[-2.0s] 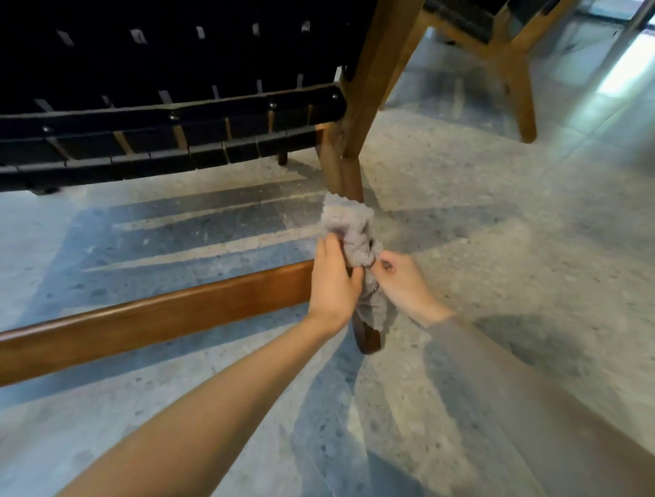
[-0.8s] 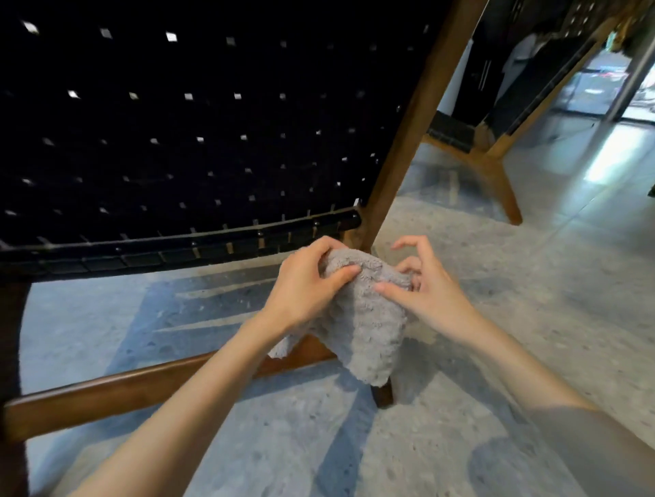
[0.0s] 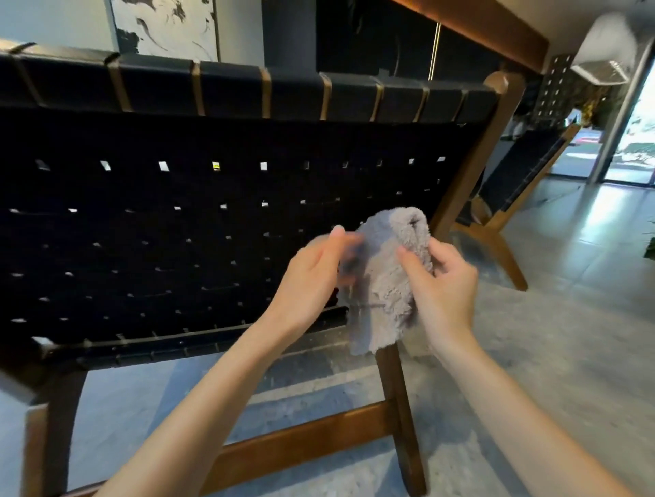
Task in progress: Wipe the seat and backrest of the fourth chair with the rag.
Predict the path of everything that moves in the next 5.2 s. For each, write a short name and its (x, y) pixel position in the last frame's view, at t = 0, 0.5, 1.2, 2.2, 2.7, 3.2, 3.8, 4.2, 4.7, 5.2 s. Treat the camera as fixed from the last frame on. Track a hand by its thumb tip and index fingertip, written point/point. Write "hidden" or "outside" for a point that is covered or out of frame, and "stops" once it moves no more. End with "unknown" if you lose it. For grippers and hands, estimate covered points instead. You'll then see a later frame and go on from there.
gray fluffy rag: (386, 275) (432, 169) (420, 174) (390, 228) (370, 154) (333, 283) (312, 171) (287, 200) (284, 316) (204, 162)
left hand: (343, 227)/(370, 233) (324, 230)/(351, 182) (319, 224)/(354, 184) (279, 252)/(309, 205) (267, 228)/(294, 177) (257, 261)/(281, 220) (219, 246)/(228, 189) (203, 243)/(212, 193) (183, 281)/(205, 233) (111, 262)/(111, 191)
right hand: (401, 249)/(401, 237) (402, 181)/(416, 149) (402, 192)/(398, 167) (397, 251)/(381, 233) (347, 186)/(353, 147) (337, 300)/(321, 286) (322, 186)/(299, 157) (293, 201)/(270, 181) (291, 323)/(254, 323) (216, 168)/(177, 132)

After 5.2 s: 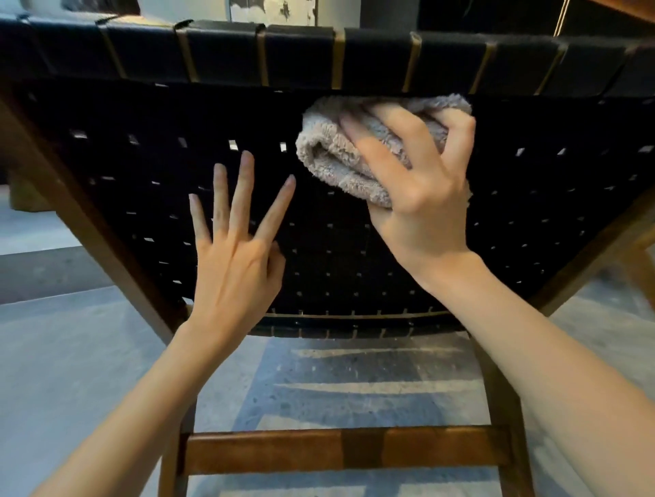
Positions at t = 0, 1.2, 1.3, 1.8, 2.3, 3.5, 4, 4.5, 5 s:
gray fluffy rag: (379, 146) (275, 169) (269, 169) (294, 306) (202, 214) (96, 138) (115, 184) (220, 320) (261, 324)
left hand: (266, 241)/(282, 173) (133, 255)/(94, 187) (128, 248)/(84, 178) (99, 243)/(55, 179) (99, 255)/(25, 184) outside (21, 283)/(19, 189) (98, 348)/(112, 275) (158, 365)/(171, 305)
right hand: (387, 152)/(361, 113) (289, 174)/(238, 136) (275, 167)/(228, 129) (280, 317)/(260, 294) (211, 204)/(161, 190) (114, 154)/(82, 83) (100, 202)/(99, 163) (205, 335)/(199, 312) (242, 331)/(224, 310)

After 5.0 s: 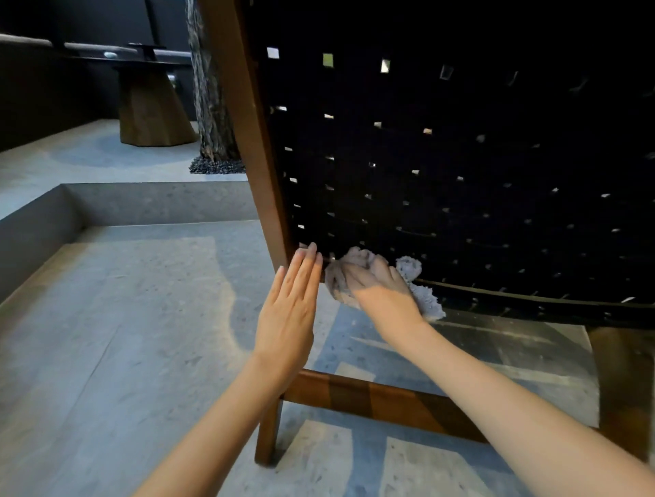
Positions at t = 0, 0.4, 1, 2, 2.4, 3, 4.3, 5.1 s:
gray fluffy rag: (379, 281) (511, 312) outside outside outside (564, 403) outside (619, 385)
left hand: (290, 303)/(313, 249) (416, 322)/(440, 272) (514, 333)/(541, 294) (523, 321)/(534, 299) (522, 321)/(542, 290) (558, 392)/(546, 382) (628, 379)/(614, 375) (637, 386)/(614, 353)
right hand: (359, 285)/(341, 261) (497, 316)/(469, 282) outside/(632, 308) outside outside (545, 403)/(581, 392) outside (646, 386)/(633, 366)

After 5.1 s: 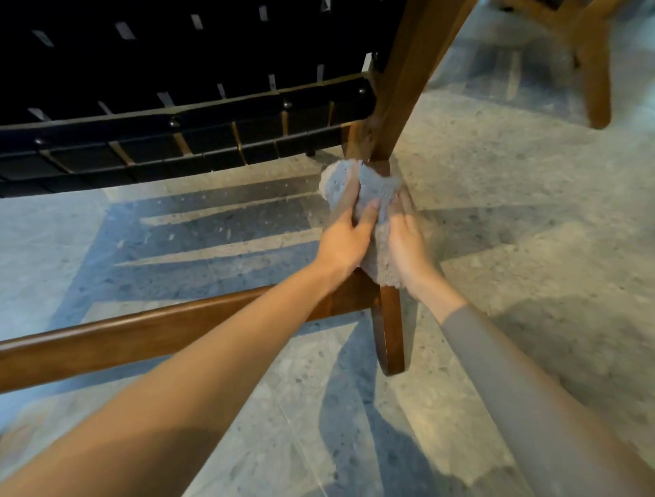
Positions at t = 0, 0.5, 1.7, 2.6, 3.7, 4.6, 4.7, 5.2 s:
gray fluffy rag: (365, 210) (367, 291) (287, 308) (262, 299) (264, 332) (281, 304) (255, 310) (53, 364)
left hand: (373, 203)/(357, 172) (391, 329)/(390, 286) (281, 305)/(279, 282) (212, 283)/(220, 269) (240, 333)/(238, 322) (271, 326)/(256, 277) (242, 330)/(229, 282) (23, 378)/(26, 331)
right hand: (388, 200)/(383, 181) (399, 322)/(387, 304) (330, 287)/(316, 254) (269, 342)/(272, 294) (319, 321)/(325, 326) (320, 331)/(308, 276) (303, 336)/(286, 282) (94, 385)/(74, 310)

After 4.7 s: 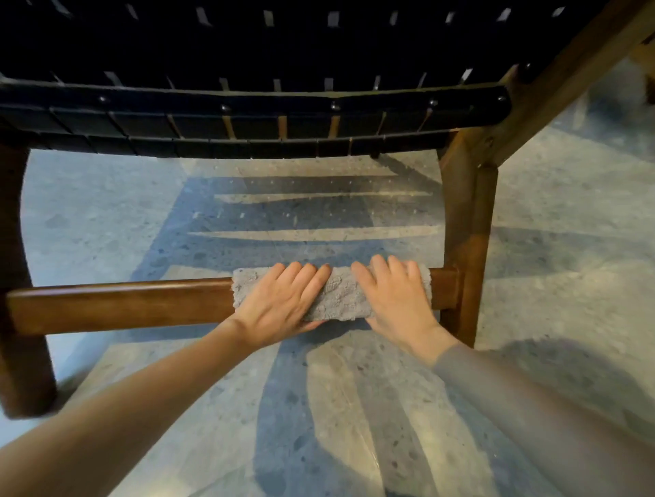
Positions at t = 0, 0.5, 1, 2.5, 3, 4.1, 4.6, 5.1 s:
gray fluffy rag: (336, 293) (158, 311) (70, 317) outside outside outside outside outside
left hand: (327, 309)/(317, 262) (140, 318)/(138, 277) (21, 331)/(39, 268) outside outside outside outside outside
right hand: (374, 325)/(366, 271) (186, 337)/(179, 265) (129, 317)/(95, 267) outside outside outside outside outside

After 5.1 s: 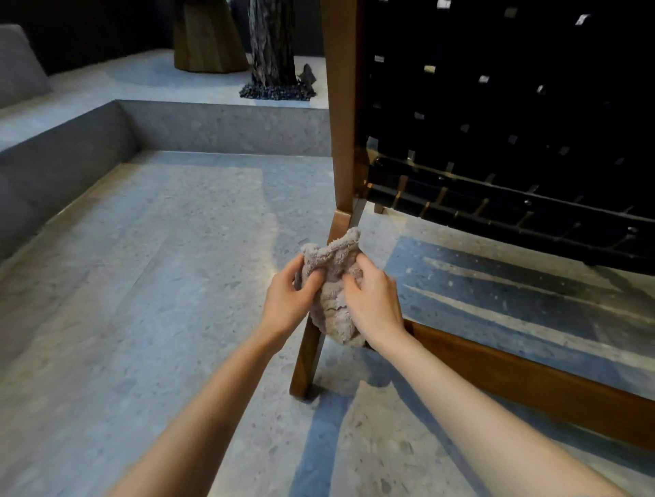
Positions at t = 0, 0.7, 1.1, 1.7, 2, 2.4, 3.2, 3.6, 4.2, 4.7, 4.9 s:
gray fluffy rag: (335, 287) outside hidden (348, 71) (346, 194) (353, 253) (398, 236) (432, 248) outside outside outside
left hand: (322, 268)/(331, 256) outside unknown
right hand: (346, 269)/(338, 258) outside outside (346, 100)/(358, 70) (353, 200)/(351, 174) (383, 242)/(359, 202) (406, 232)/(409, 215) (469, 241)/(461, 232) outside outside outside

